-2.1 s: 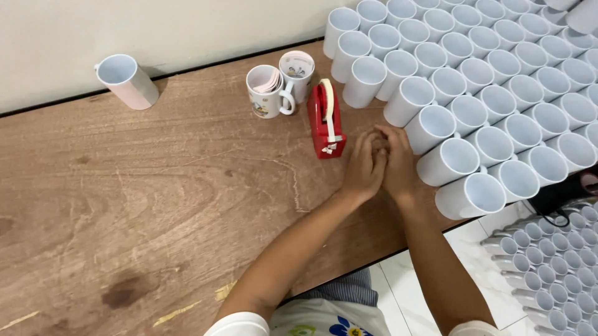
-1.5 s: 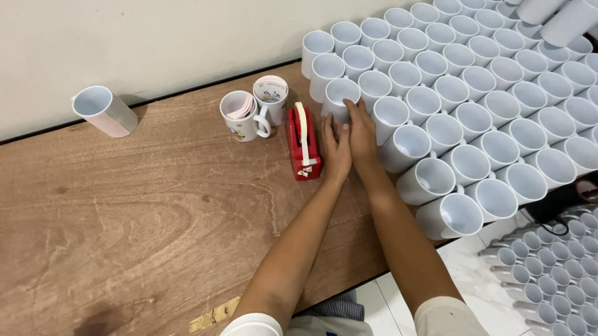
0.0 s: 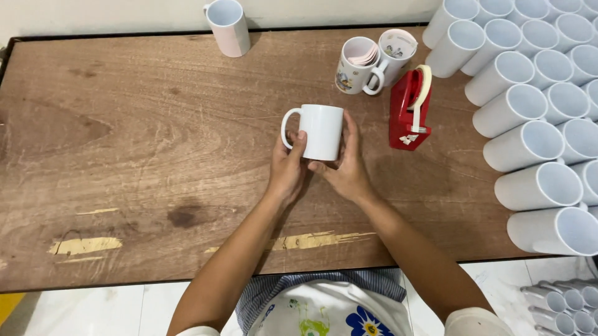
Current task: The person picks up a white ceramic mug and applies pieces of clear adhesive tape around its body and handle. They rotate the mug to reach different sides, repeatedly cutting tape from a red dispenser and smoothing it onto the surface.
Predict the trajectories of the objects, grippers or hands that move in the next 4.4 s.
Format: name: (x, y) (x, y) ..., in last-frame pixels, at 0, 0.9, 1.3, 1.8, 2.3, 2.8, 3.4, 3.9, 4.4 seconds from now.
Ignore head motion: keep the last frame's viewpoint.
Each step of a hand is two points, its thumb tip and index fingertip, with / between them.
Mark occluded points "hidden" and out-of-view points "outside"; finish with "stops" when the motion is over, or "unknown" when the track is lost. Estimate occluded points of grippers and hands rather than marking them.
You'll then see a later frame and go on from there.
white ceramic mug: (320, 132) (313, 156) (309, 155) (294, 170) (301, 157) (308, 162) stops
left hand: (299, 131)/(296, 138) (313, 168)/(306, 182) (308, 171)/(301, 178) (296, 163)/(280, 165) (295, 166)/(292, 164) (308, 178)/(303, 184) (307, 177)/(305, 179) stops
right hand: (306, 165)/(349, 111) (346, 156)/(328, 132) (317, 179)/(332, 133) (301, 203)/(331, 141) (320, 173)/(337, 133) (338, 153)/(333, 141) (354, 117)/(351, 112) (381, 66)/(360, 65) (361, 60)/(367, 44)

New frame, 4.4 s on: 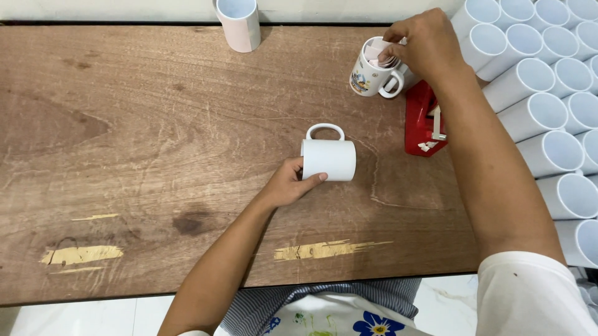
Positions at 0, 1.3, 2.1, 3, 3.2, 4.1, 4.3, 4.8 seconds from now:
pale pink paper sheet: (378, 51) (322, 159) (326, 157) (330, 173) stops
left hand: (324, 176)/(324, 175) (319, 168)/(321, 170) (315, 166)/(310, 163) (318, 192)/(317, 157) (317, 192)/(316, 161) (317, 194)/(314, 160) stops
right hand: (381, 56)/(388, 39) (323, 176)/(318, 154) (331, 176)/(333, 148) (334, 188)/(338, 166) (335, 190)/(339, 167) (338, 193)/(340, 163) (337, 192)/(340, 162) (340, 193)/(345, 160)

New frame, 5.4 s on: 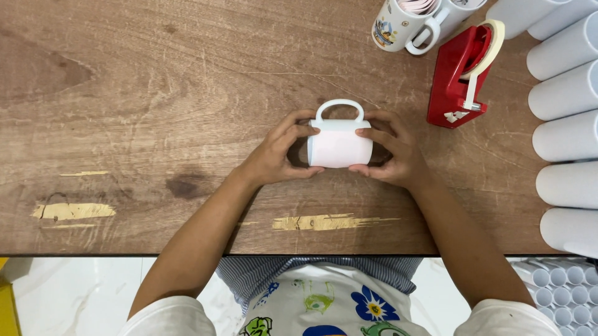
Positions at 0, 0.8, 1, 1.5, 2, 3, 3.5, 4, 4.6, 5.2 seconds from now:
right hand: (350, 169)/(358, 132) (352, 166)/(358, 130) (352, 166)/(358, 130) (357, 165)/(365, 125) stops

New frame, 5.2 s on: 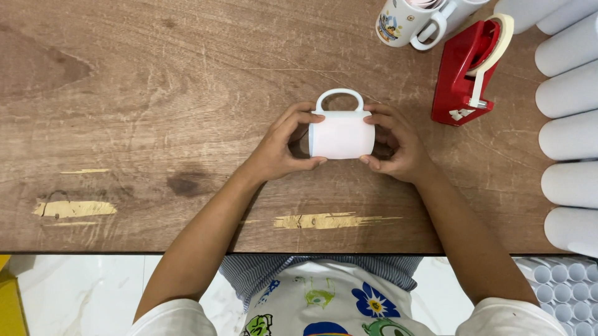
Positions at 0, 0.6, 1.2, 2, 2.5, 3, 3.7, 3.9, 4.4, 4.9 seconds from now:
right hand: (361, 157)/(365, 119) (360, 158)/(366, 118) (359, 162)/(366, 124) (475, 100)/(475, 98) (475, 96)/(476, 96) (494, 93)/(489, 93) (479, 107)/(499, 101) (474, 110)/(494, 105) (469, 109)/(495, 106) (472, 118)/(498, 110)

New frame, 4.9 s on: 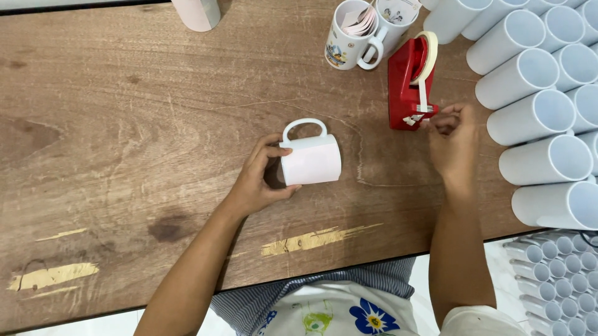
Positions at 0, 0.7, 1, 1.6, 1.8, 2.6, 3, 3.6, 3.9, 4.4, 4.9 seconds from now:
small piece of tape: (425, 121) (335, 127) (317, 137) (310, 145) stops
right hand: (424, 123)/(444, 113) (339, 127)/(341, 125) (314, 139)/(315, 138) (306, 150)/(308, 146) (306, 151)/(309, 145) (309, 147)/(334, 139) (308, 144)/(333, 139) (307, 157)/(325, 140) (313, 160)/(327, 141) (310, 168)/(326, 140) (324, 162)/(328, 138)

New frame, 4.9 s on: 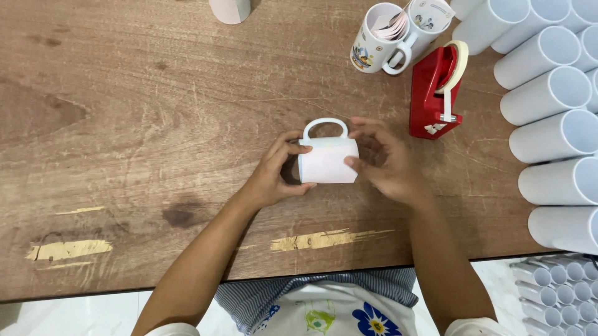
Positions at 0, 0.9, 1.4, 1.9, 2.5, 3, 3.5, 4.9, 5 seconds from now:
pale pink paper sheet: (329, 164) (330, 164) (330, 164) (331, 163) (328, 163) (327, 156) (327, 152) stops
small piece of tape: hidden hidden hidden hidden (456, 128) (399, 140) (350, 173) hidden hidden
left hand: (313, 186)/(308, 151) (313, 185)/(309, 150) (314, 184)/(310, 151) (314, 184)/(308, 151) (313, 184)/(307, 149) (314, 179)/(305, 142) (316, 177)/(304, 140) stops
right hand: (343, 162)/(349, 138) (450, 112)/(450, 112) (459, 111)/(473, 101) (445, 125)/(480, 118) (456, 132)/(475, 128) (398, 141)/(401, 132) (357, 177)/(357, 169) (333, 174)/(363, 157) (333, 178)/(361, 150)

